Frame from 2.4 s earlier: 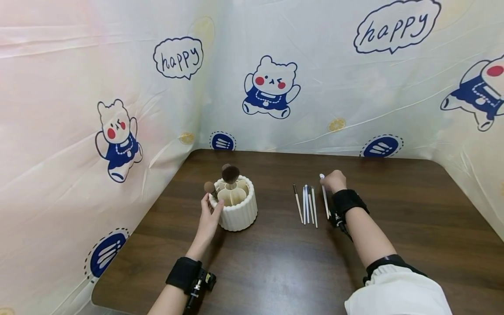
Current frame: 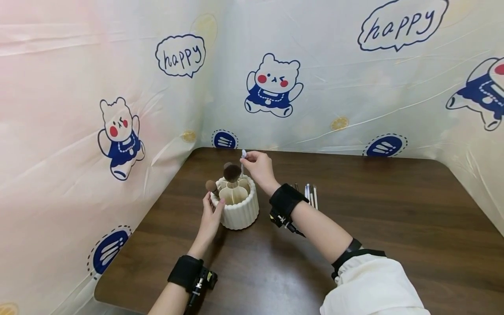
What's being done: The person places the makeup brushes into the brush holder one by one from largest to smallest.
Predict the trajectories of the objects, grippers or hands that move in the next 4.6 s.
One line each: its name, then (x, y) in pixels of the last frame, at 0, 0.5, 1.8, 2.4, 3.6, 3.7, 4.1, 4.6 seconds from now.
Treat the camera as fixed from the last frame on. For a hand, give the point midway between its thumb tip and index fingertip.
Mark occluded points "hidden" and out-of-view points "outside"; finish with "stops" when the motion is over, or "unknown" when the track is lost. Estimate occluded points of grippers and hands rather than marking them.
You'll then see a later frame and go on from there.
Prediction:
right hand: (234, 159) (234, 171) (246, 170) (293, 166) (309, 191) (310, 190) (311, 189) (316, 184)

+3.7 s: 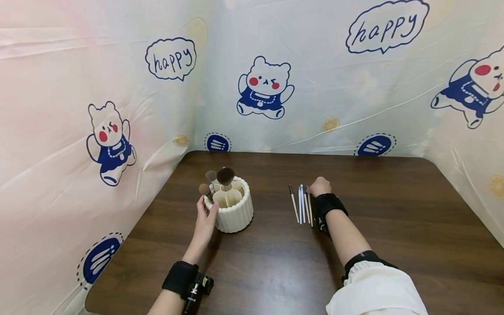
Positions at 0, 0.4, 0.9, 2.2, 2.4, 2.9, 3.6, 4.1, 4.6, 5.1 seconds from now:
cream brush with gray-brown tip: (310, 207) (309, 200) (315, 197) (295, 137) (278, 137) (243, 154) (239, 176) (241, 178) (240, 181) (239, 174)
right hand: (303, 191) (304, 189) (308, 185) (290, 117) (273, 116) (237, 139) (230, 168) (231, 175) (231, 176) (240, 179)

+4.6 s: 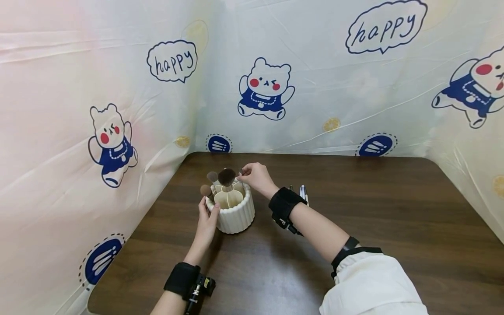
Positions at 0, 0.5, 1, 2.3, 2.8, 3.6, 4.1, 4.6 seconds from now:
right hand: (231, 177) (241, 179) (238, 188) (239, 190) (248, 176) (297, 183) (298, 189) (299, 187)

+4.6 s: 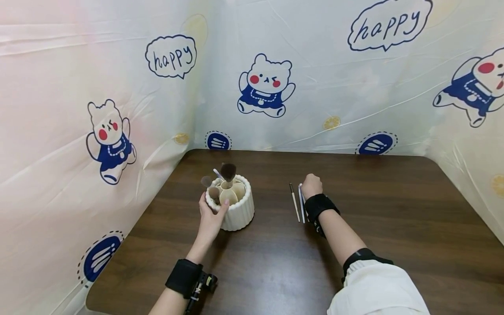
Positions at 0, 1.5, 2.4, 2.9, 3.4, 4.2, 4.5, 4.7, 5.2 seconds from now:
slim lavender brush: (302, 202) (300, 166) (243, 162) (239, 174) (238, 178) stops
right hand: (298, 186) (294, 150) (236, 152) (231, 173) (232, 179) (242, 173) (256, 164) (266, 161) (280, 173)

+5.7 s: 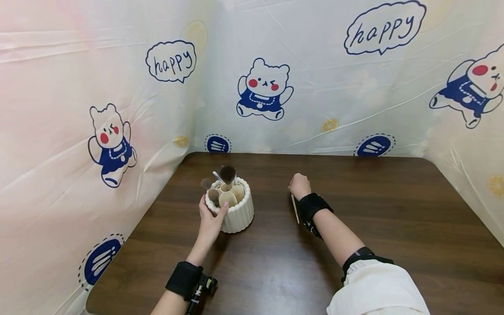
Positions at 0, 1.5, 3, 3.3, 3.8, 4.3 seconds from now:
thin cream brush with dark tip: (295, 205) (289, 195) (301, 168) (303, 159) (290, 144) (276, 140)
right hand: (283, 188) (281, 193) (290, 160) (291, 149) (278, 137) (265, 130)

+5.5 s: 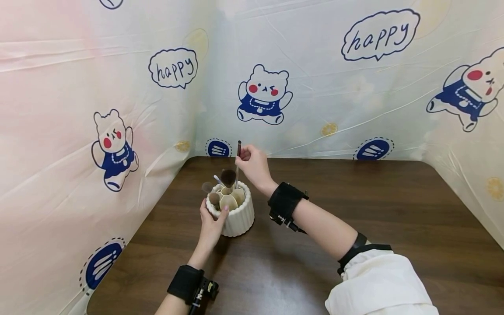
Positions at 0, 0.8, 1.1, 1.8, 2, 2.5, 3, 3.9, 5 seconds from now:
thin cream brush with dark tip: (238, 164) (241, 172) (240, 175) (239, 179) (239, 180) stops
right hand: (230, 157) (234, 170) (233, 175) (232, 182) (232, 183) (233, 186) (233, 186) (237, 190) (240, 195)

